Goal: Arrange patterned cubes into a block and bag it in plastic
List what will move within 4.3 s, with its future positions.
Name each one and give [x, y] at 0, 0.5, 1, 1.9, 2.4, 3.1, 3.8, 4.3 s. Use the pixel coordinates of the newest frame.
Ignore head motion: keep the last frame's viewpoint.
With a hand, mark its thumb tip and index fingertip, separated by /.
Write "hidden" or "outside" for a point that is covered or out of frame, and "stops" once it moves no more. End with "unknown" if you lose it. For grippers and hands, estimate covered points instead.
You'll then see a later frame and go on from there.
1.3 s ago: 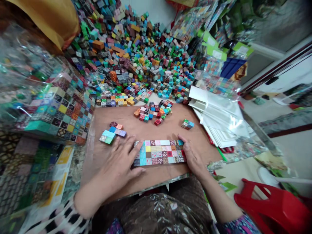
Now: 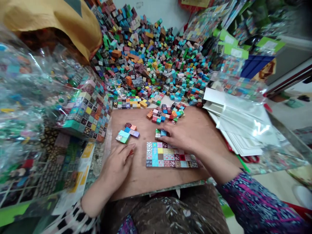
small green, blue and brown cube cluster: [160, 134] [149, 133] [149, 132] [135, 138] stops
pink and orange cube: [132, 152] [131, 151] [131, 156] [131, 156] [131, 156] [130, 156] [144, 129] hidden
blue cube: hidden hidden hidden [139, 138] [139, 137] [136, 155] [150, 130] hidden
left hand: [131, 154]/[135, 146] [131, 152]/[133, 147] [124, 146]/[119, 138] [130, 143]/[124, 132] [130, 142]/[125, 133] [128, 143]/[124, 132] [126, 140]/[122, 130] [127, 140]/[122, 131]
right hand: [160, 137]/[156, 131] [149, 136]/[149, 135] [149, 135]/[147, 133] [138, 143]/[134, 136] [139, 140]/[136, 138] [136, 154]/[135, 154] [145, 132]/[145, 133] [134, 125]/[137, 126]

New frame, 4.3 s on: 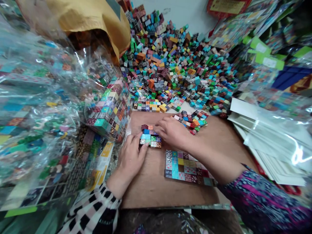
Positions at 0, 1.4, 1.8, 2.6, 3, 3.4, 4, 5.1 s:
right hand: [156, 128]/[157, 129] [150, 133]/[151, 133] [151, 128]/[145, 126] [151, 130]/[142, 129] [164, 126]/[156, 123] [167, 139]/[166, 140] [158, 132]/[153, 132] [154, 146]/[147, 131]

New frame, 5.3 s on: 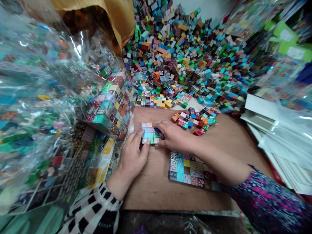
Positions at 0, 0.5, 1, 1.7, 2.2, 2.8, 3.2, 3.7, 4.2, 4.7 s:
pink and orange cube: [175, 138] [175, 138] [175, 138] [175, 138] [172, 138] [155, 129] stops
blue cube: hidden hidden hidden hidden [177, 138] [160, 129] [160, 130] [160, 134] stops
left hand: [147, 141]/[146, 131] [145, 140]/[144, 128] [145, 140]/[144, 130] [152, 145]/[149, 132] [155, 148]/[155, 136] [155, 148]/[156, 136] stops
right hand: [157, 144]/[151, 129] [156, 144]/[150, 132] [158, 151]/[153, 132] [178, 140]/[173, 132] [174, 138]/[175, 140] [160, 130]/[157, 131] [161, 132]/[158, 133] [162, 134]/[158, 136] [163, 134]/[158, 135] [198, 140]/[191, 138]

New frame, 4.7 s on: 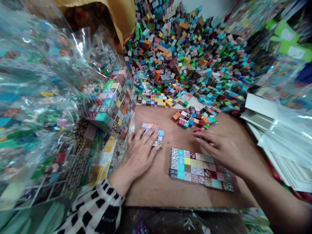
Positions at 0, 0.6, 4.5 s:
left hand: [157, 146]/[158, 133] [151, 142]/[157, 136] unknown
right hand: [198, 139]/[191, 136] [257, 164]/[253, 158] [238, 160]/[241, 159]

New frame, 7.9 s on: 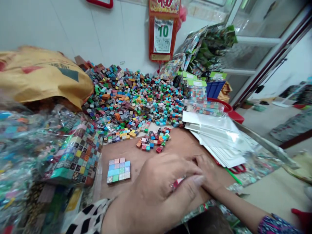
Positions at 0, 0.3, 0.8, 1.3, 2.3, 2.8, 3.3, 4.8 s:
left hand: [200, 181]/[209, 182] [166, 147]/[168, 153] [155, 147]/[159, 151] [154, 148]/[150, 162] [168, 163]/[163, 172] [171, 165]/[165, 172] [172, 166]/[167, 174] [174, 167]/[169, 173]
right hand: [194, 162]/[194, 163] [194, 160]/[194, 162] [194, 161]/[194, 162] [194, 162]/[196, 164] [195, 163]/[196, 163] [195, 164]/[197, 165] [161, 146]/[161, 146] [151, 141]/[147, 137]

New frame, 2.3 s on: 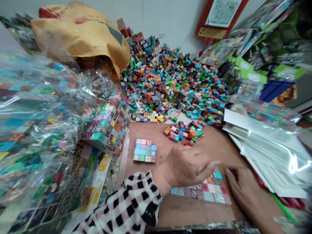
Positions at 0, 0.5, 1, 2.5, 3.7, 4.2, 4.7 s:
left hand: [220, 165]/[202, 170] [220, 168]/[204, 171] [221, 169]/[205, 173] [221, 171]/[207, 173] [229, 182]/[208, 185] [228, 178]/[212, 182] [165, 120]/[162, 131]
right hand: [227, 169]/[226, 170] [226, 171]/[226, 171] [194, 139]/[192, 139] [181, 130]/[176, 125] [141, 167]/[141, 140] [138, 162]/[139, 142] [147, 151]/[149, 134]

